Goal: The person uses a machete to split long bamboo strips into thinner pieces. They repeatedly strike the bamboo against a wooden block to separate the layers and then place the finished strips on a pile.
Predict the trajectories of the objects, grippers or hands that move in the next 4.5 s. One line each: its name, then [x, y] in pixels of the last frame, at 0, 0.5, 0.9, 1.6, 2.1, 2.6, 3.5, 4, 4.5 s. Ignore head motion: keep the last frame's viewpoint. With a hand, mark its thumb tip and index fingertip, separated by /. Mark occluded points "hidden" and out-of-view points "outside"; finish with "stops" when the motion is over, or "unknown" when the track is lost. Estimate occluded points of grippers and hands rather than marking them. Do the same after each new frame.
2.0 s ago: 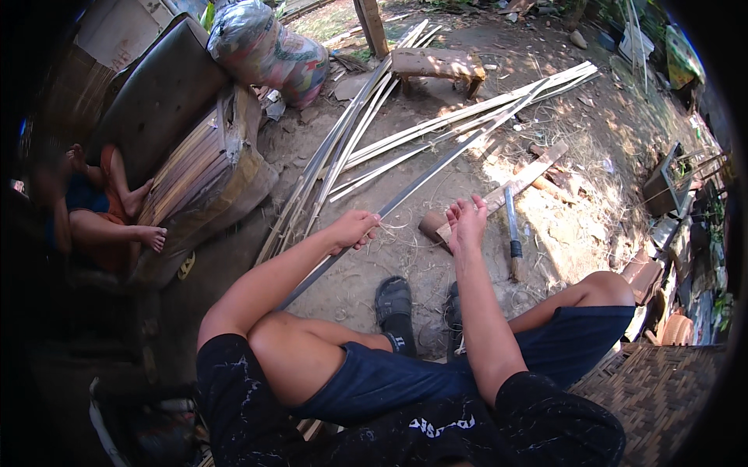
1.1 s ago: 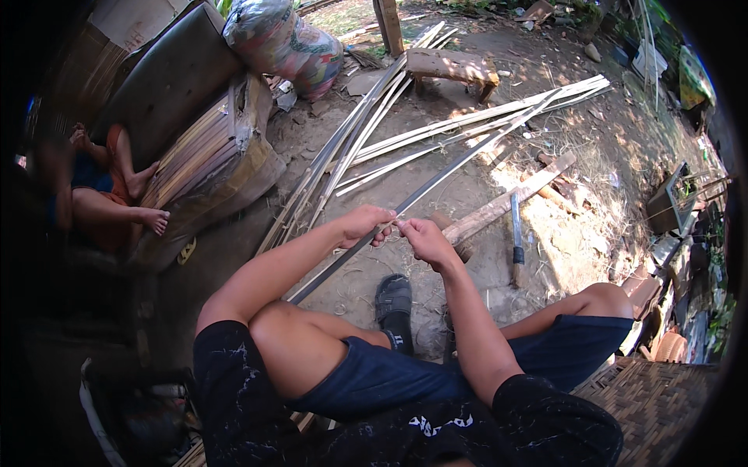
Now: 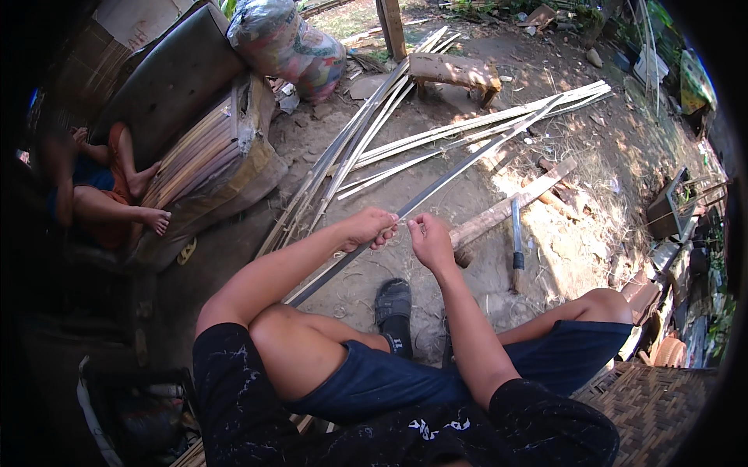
bundle of dark and pale bamboo strips: [411, 205] [401, 209] [403, 209] [405, 209] [424, 203] [424, 208] [421, 224] [420, 222] [419, 218]
left hand: [398, 218]/[395, 232] [387, 224]/[384, 238] [389, 223]/[386, 238] [392, 225]/[388, 234] [421, 212]/[416, 211] [415, 216]/[405, 219] [424, 216]/[421, 216] [419, 217]/[417, 216] [414, 218]/[413, 227]
right hand: [406, 224]/[407, 228] [389, 238]/[389, 244] [393, 232]/[392, 241] [385, 234]/[380, 241] [385, 244]/[389, 246] [432, 227]/[393, 237] [411, 246]/[418, 241] [412, 243]/[414, 240] [409, 239]/[405, 233]

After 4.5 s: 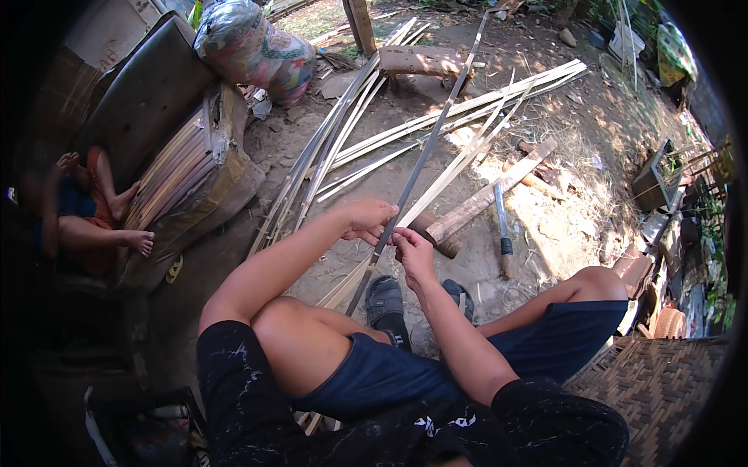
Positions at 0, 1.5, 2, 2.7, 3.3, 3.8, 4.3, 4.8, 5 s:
bundle of dark and pale bamboo strips: [403, 212] [398, 221] [393, 212] [283, 144] [270, 172] hidden hidden hidden hidden
long bamboo strip with one dark side: [430, 138] [430, 138] [430, 138] [430, 138] [430, 138] [430, 138] [430, 138] [474, 111] [479, 65]
forked pair of pale bamboo strips: [415, 146] [415, 146] [415, 146] [415, 146] [415, 146] [415, 146] [415, 146] [462, 125] [466, 78]
left hand: [397, 213]/[398, 222] [354, 259]/[356, 265] [364, 295]/[363, 282] [287, 167]/[289, 161] [260, 184]/[243, 160] [322, 183]/[322, 161] [352, 195]/[343, 172] [362, 196]/[353, 184] [366, 141]/[357, 136]
right hand: [395, 235]/[390, 229] [392, 221]/[397, 223] [383, 202]/[395, 193] [320, 177]/[327, 153] [520, 205]/[516, 190] [492, 260]/[508, 239] [498, 264]/[508, 241] stops

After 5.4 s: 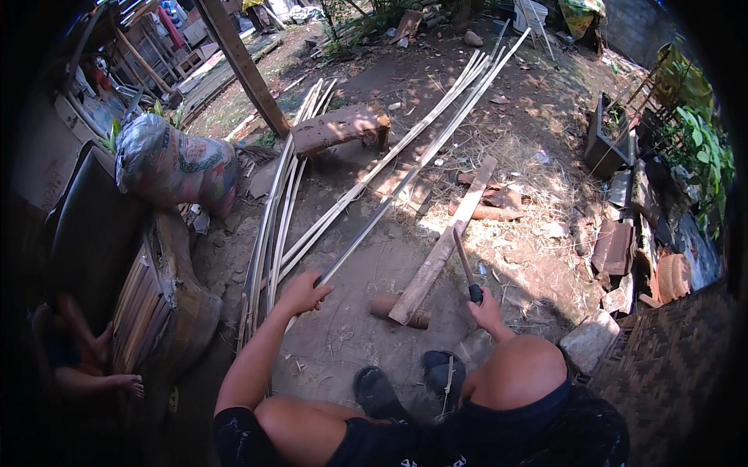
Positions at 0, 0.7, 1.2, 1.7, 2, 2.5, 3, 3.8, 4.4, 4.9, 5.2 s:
machete: [469, 274] [467, 228] [443, 278] [467, 264] [436, 292] [415, 320] [401, 299] [379, 344] [381, 340] [414, 321] [437, 306]
long bamboo strip with one dark side: [400, 187] [403, 214] [387, 213] [432, 193] [449, 236] [442, 241] [446, 243] [453, 237] [452, 238] [451, 245] [449, 249]
forked pair of pale bamboo strips: [406, 183] [411, 215] [397, 232] stops
left hand: [333, 288]/[322, 291] [338, 308]/[328, 307] [316, 303]/[308, 302] [345, 278]/[346, 287] [392, 291]/[389, 303] [439, 259]/[430, 254] [448, 250]/[445, 250] [451, 248]/[449, 249] [451, 254]/[449, 250] [439, 264]/[440, 261] [362, 329]/[347, 328]
right hand: [472, 302]/[481, 285] [469, 249]/[473, 237] [449, 292]/[450, 285] [456, 294]/[462, 284] [437, 322]/[432, 319] [435, 347]/[432, 344] [439, 334]/[439, 334] [434, 370]/[435, 371] [435, 368]/[437, 371] [439, 335]/[438, 338] [453, 330]/[458, 316]

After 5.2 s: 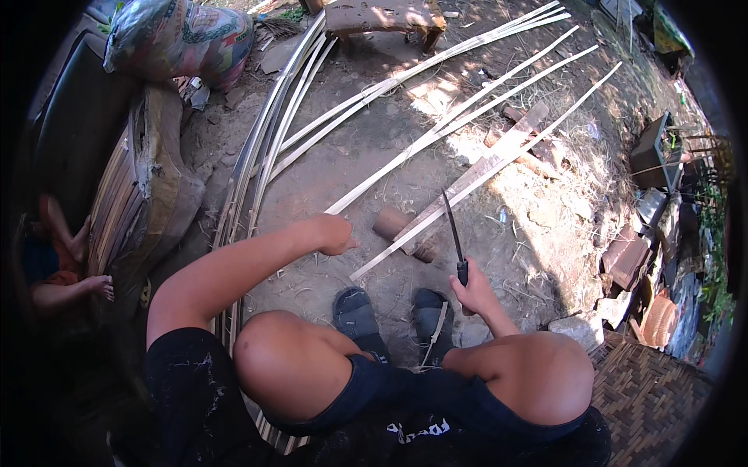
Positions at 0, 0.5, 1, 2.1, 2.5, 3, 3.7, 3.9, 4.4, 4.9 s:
machete: [458, 251] [448, 246] [435, 252] [483, 221] [415, 260] [483, 221] [470, 225] [458, 228] [499, 215] [459, 235]
long bamboo strip with one dark side: [479, 182] [479, 183] [472, 192] [426, 213] [432, 213] [411, 232] [389, 246] [381, 255] [372, 266] [367, 271]
left hand: [358, 244]/[341, 238] [370, 266]/[369, 279] [356, 274]/[355, 287] [321, 300]/[319, 310] [336, 277]/[331, 287] [314, 298]/[311, 309] [318, 299]/[313, 312] [319, 300]/[316, 314] [310, 302]/[307, 313] [344, 283]/[341, 296]
right hand: [456, 272]/[465, 258] [455, 265]/[461, 251] [449, 274]/[455, 258] [489, 242]/[497, 231] [446, 275]/[450, 258] [481, 244]/[487, 231] [469, 250]/[474, 237] [471, 251]/[477, 240] [493, 234]/[500, 227] [470, 254]/[476, 240]

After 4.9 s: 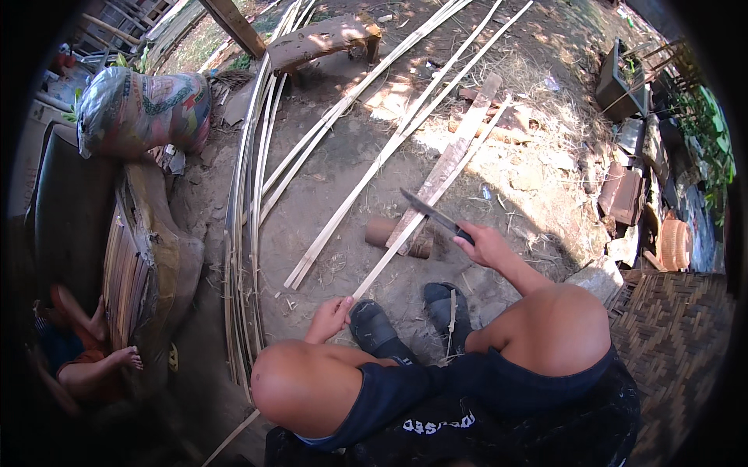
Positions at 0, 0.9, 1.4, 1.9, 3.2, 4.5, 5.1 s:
machete: [445, 222] [414, 251] [452, 217] [471, 198] [486, 221] [460, 230] [460, 232]
long bamboo strip with one dark side: [368, 281] [354, 287] [346, 297] [338, 309] [256, 371] [249, 423] [249, 423]
left hand: [351, 300]/[352, 312] [351, 292]/[351, 304] [342, 300]/[344, 312] [334, 311]/[334, 325] [307, 326]/[307, 323] [263, 358]/[247, 324] [239, 370]/[217, 357]
right hand: [461, 237]/[463, 222] [443, 257]/[444, 241] [468, 232]/[471, 219] [479, 214]/[483, 204] [478, 218]/[470, 200] [461, 256]/[467, 241] [449, 257]/[455, 236]

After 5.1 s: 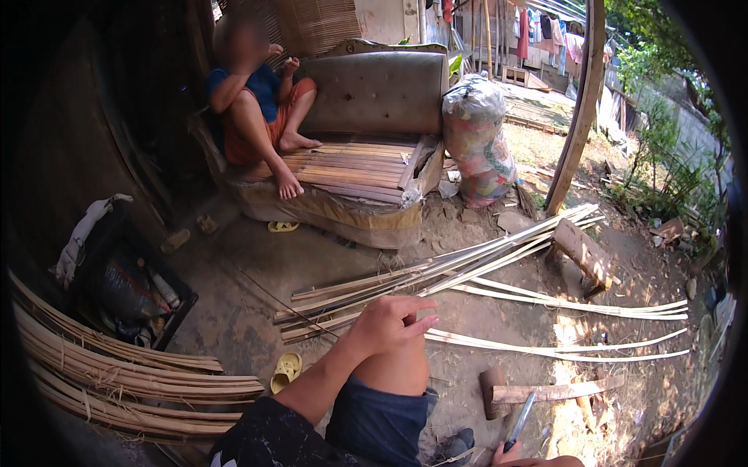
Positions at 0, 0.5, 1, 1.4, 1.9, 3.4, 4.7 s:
left hand: [434, 323]/[434, 302] [430, 317]/[423, 300] [428, 314]/[422, 300] [425, 311]/[417, 301] [422, 309]/[417, 304] [429, 326]/[429, 320] [434, 321]/[432, 300]

